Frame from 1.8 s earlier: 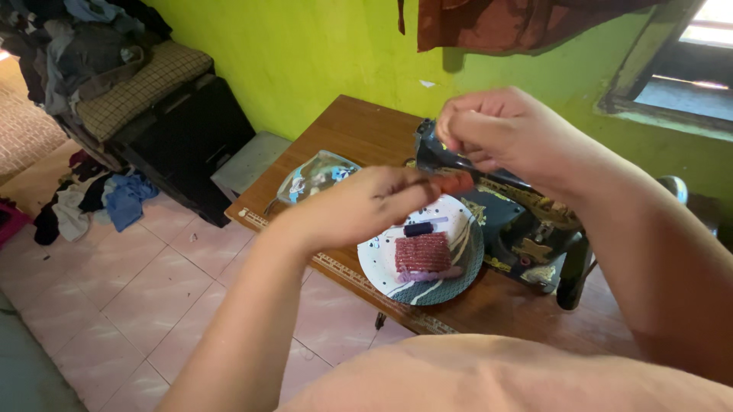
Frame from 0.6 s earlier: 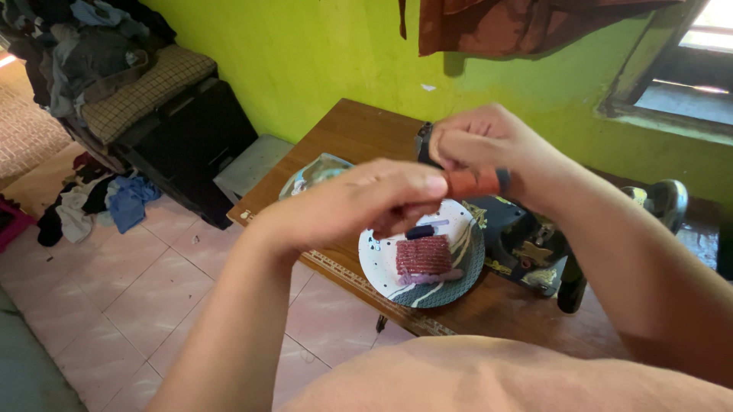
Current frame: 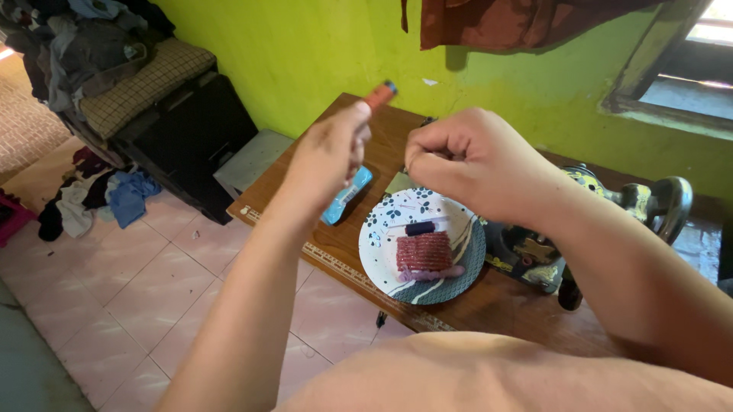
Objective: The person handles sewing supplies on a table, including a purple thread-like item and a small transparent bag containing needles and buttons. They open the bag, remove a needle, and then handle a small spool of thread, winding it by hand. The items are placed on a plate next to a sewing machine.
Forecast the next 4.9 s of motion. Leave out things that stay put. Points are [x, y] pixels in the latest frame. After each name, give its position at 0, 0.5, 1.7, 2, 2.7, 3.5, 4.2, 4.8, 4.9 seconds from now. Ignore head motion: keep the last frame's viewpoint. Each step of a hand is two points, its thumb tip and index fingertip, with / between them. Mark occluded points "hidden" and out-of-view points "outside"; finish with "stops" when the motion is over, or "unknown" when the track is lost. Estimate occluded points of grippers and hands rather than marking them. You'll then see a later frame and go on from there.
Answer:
orange thread spool: [376, 100] [432, 102] [431, 115] [451, 162] [397, 124] [410, 93] [443, 223] [451, 174] [446, 163]
left hand: [365, 102]/[379, 116] [396, 94]/[378, 155] [400, 115]/[378, 162] [414, 157]/[400, 196] [382, 128]/[371, 159] [373, 99]/[360, 150] [424, 215]/[423, 241] [425, 171]/[414, 206] [422, 157]/[403, 194]
right hand: [418, 170]/[434, 183] [417, 163]/[412, 175] [429, 156]/[426, 168] [431, 142]/[433, 161] [413, 153]/[416, 171] [421, 172]/[429, 182] [441, 131]/[447, 151] [432, 122]/[437, 152] [427, 124]/[430, 152]

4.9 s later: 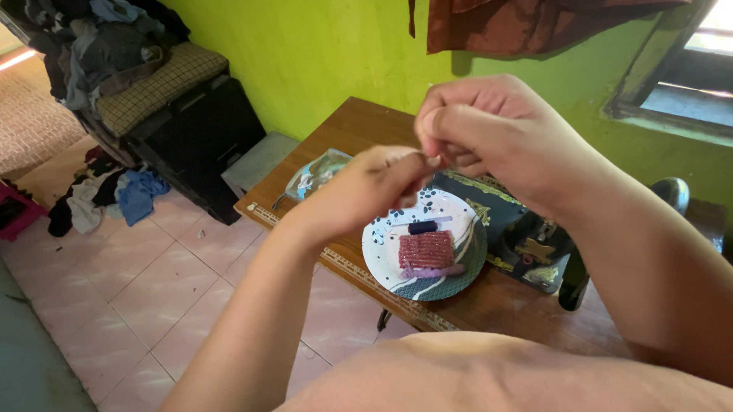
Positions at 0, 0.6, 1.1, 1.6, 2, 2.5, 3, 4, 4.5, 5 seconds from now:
orange thread spool: [450, 165] [412, 87] [453, 148] [466, 184] [409, 110] [431, 119] [441, 152] [379, 63] [415, 91] [449, 174]
left hand: [427, 159]/[408, 194] [378, 86]/[378, 142] [428, 153]/[408, 193] [425, 189]/[425, 214] [385, 123]/[389, 151] [390, 118]/[380, 153] [401, 138]/[387, 177] [344, 76]/[355, 123] [365, 94]/[377, 137] [425, 170]/[420, 189]
right hand: [432, 126]/[434, 153] [425, 165]/[427, 180] [431, 129]/[432, 154] [427, 116]/[437, 141] [420, 141]/[423, 161] [424, 163]/[422, 176] [433, 132]/[435, 156] [417, 157]/[425, 173] [429, 164]/[430, 174] [455, 90]/[458, 116]

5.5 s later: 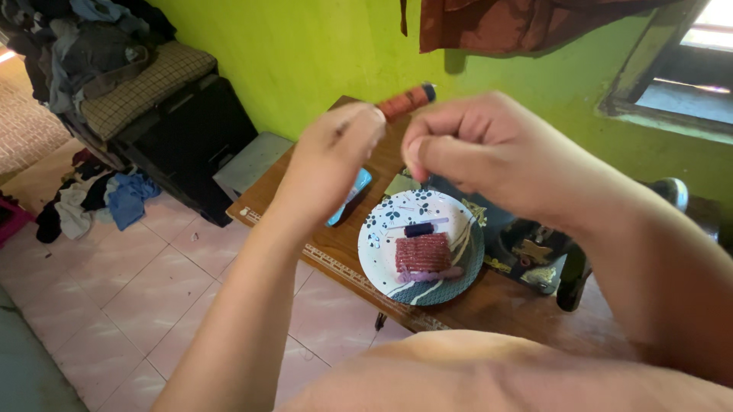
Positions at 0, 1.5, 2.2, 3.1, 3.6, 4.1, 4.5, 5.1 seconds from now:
orange thread spool: [401, 104] hidden [411, 112] [405, 109] [451, 161] [432, 188] [438, 179] [449, 162]
left hand: [376, 110]/[370, 144] [398, 155]/[400, 196] [395, 112]/[378, 157] [390, 110]/[377, 156] [420, 155]/[402, 196] [410, 181]/[427, 203] [403, 159]/[391, 190] [423, 147]/[392, 193]
right hand: [419, 157]/[421, 185] [406, 142]/[411, 157] [413, 166]/[426, 171] [418, 148]/[419, 165] [425, 158]/[426, 159] [429, 153]/[431, 168] [417, 171]/[424, 185] [446, 158]/[441, 165]

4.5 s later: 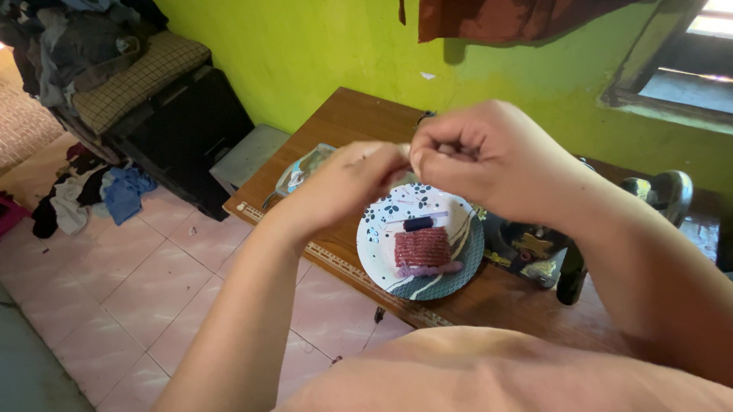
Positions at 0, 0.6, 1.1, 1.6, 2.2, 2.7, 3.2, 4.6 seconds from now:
orange thread spool: [441, 173] [454, 154] [452, 179] [405, 127] [428, 133] [416, 139] [406, 99] [419, 90]
left hand: [404, 151]/[392, 184] [426, 140]/[394, 187] [433, 176]/[435, 194] [406, 137]/[394, 155] [420, 127]/[410, 167] [419, 146]/[408, 177] [407, 100]/[401, 141] [417, 90]/[412, 140]
right hand: [419, 164]/[426, 178] [448, 150]/[444, 158] [448, 151]/[456, 162] [432, 159]/[439, 176] [450, 137]/[452, 161] [441, 145]/[446, 166] [448, 138]/[455, 171] [440, 144]/[458, 176]

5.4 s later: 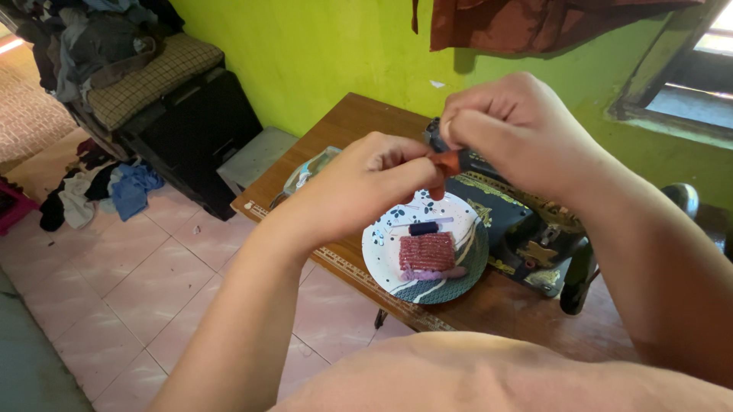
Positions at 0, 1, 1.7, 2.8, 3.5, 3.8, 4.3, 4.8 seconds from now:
orange thread spool: [442, 165] [454, 171] [411, 117] [432, 150] [442, 196] [427, 209] stops
left hand: [435, 171]/[446, 184] [446, 171]/[418, 204] [404, 111]/[398, 159] [437, 170]/[425, 152] [406, 221]/[405, 209] [406, 256]/[409, 243] [400, 249]/[395, 231] [400, 243]/[394, 222]
right hand: [452, 126]/[451, 153] [451, 148]/[447, 157] [445, 162]/[446, 179] [443, 159]/[426, 153] [459, 195]/[453, 195] [441, 219]/[443, 213] [432, 218]/[434, 214] [438, 220]/[437, 210]

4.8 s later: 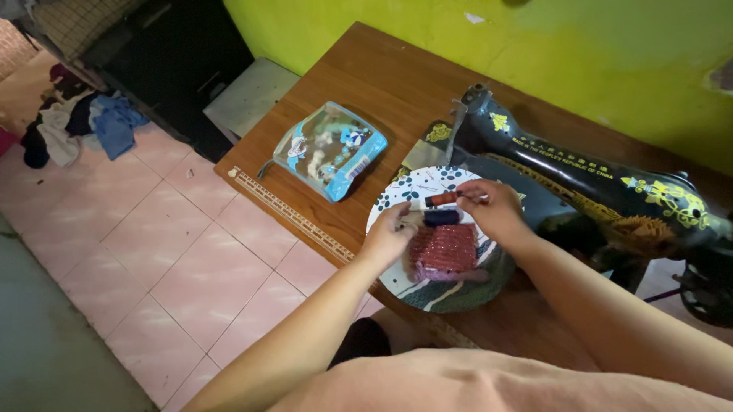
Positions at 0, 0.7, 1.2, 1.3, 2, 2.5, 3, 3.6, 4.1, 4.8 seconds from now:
orange thread spool: [443, 199] [442, 203] [406, 198] [406, 198] [406, 198] [406, 198] [406, 198] [406, 198] hidden hidden
clear zip pouch with blue trim: [330, 150] [330, 150] [330, 150] [330, 150] [330, 150] [338, 154] [343, 135] [359, 149] [409, 169] [486, 205]
white and teal patterned plate: [444, 238] [444, 238] [442, 238] [435, 236] [415, 236] stops
left hand: [413, 228]/[408, 201] [415, 239]/[418, 217] [403, 247]/[402, 220] [397, 244]/[395, 218] [358, 214]/[354, 198] [347, 204]/[338, 206] [339, 192]/[335, 198] [347, 162]/[331, 134] [397, 181]/[382, 134] [426, 150]/[378, 107]
right hand: [459, 201]/[459, 189] [459, 207]/[461, 195] [468, 209]/[466, 190] [467, 211]/[462, 190] [403, 180]/[402, 160] [380, 147]/[390, 125] [397, 132]/[395, 122] [437, 141]/[438, 120] [429, 125]/[426, 126] [521, 123]/[479, 127]

